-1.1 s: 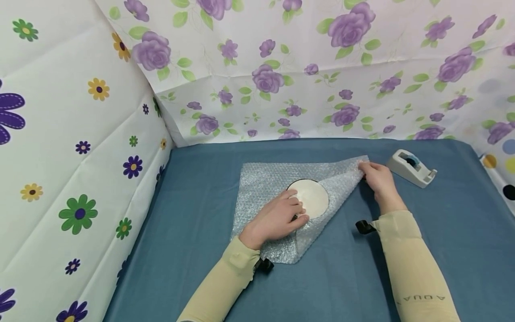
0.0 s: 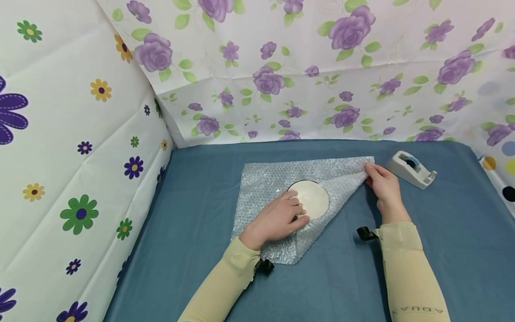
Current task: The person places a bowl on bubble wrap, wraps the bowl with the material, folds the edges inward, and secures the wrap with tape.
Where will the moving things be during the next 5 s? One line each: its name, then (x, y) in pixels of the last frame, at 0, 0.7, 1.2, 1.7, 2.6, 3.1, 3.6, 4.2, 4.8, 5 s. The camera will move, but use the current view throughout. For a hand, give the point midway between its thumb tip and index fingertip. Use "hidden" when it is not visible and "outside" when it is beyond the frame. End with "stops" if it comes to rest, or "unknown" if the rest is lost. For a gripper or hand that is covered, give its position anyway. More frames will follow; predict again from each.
right hand: (361, 162) (362, 159) (362, 156) (356, 157) (325, 172) (315, 183) (314, 183) (312, 187) stops

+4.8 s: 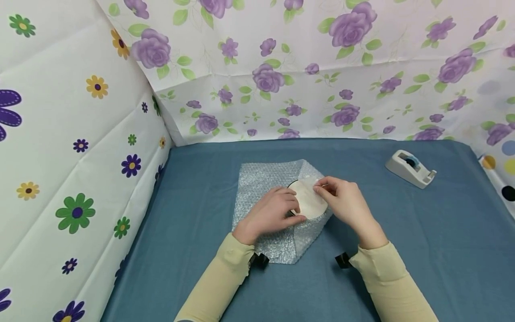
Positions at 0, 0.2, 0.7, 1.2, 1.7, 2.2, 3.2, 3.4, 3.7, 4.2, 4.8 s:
clear bubble wrap sheet: (280, 199) (280, 199) (281, 201) (282, 214) stops
left hand: (298, 217) (297, 217) (294, 215) (284, 204) (273, 193) (243, 175) (238, 172) (241, 173) (246, 176) (248, 175) (259, 172)
right hand: (310, 187) (309, 187) (305, 193) (296, 203) (294, 208) (295, 208) (295, 213) stops

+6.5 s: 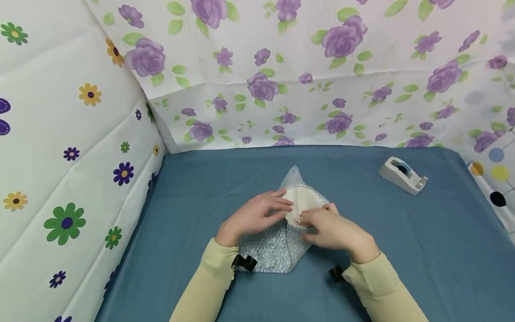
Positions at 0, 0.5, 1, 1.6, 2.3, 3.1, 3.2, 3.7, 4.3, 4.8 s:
left hand: (286, 211) (288, 209) (291, 209) (292, 216) (291, 223) (291, 224) (290, 224) (289, 223) (277, 202) (240, 228)
right hand: (296, 233) (296, 229) (296, 227) (299, 216) (297, 216) stops

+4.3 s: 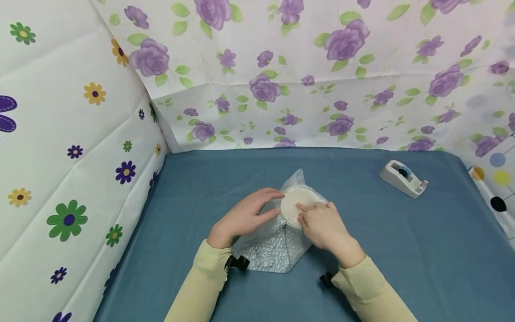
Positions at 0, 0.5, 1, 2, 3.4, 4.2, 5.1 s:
clear bubble wrap sheet: (284, 227) (281, 227) (281, 227) (285, 221) (298, 213) (302, 212) (302, 210)
left hand: (277, 203) (240, 228) (233, 235) (231, 233) (287, 206) (295, 214) (298, 222)
right hand: (294, 218) (295, 219) (294, 219) (294, 220) (296, 223) (309, 223) (307, 219)

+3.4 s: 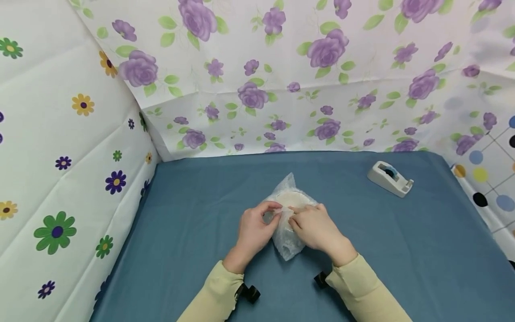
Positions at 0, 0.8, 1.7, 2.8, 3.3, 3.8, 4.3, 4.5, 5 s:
left hand: (278, 209) (286, 216) (290, 224) stops
right hand: (287, 225) (300, 225) (298, 221) (406, 184) (398, 180) (398, 183) (400, 185) (400, 186) (403, 179)

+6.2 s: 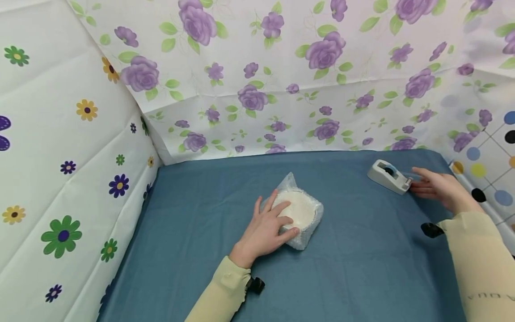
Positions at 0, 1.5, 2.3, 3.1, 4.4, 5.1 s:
strip of clear tape: (410, 175) (416, 183) (415, 186) (415, 185) (415, 184) (431, 190)
right hand: (409, 172) (410, 178) (406, 190) (405, 189) (406, 189) (419, 185)

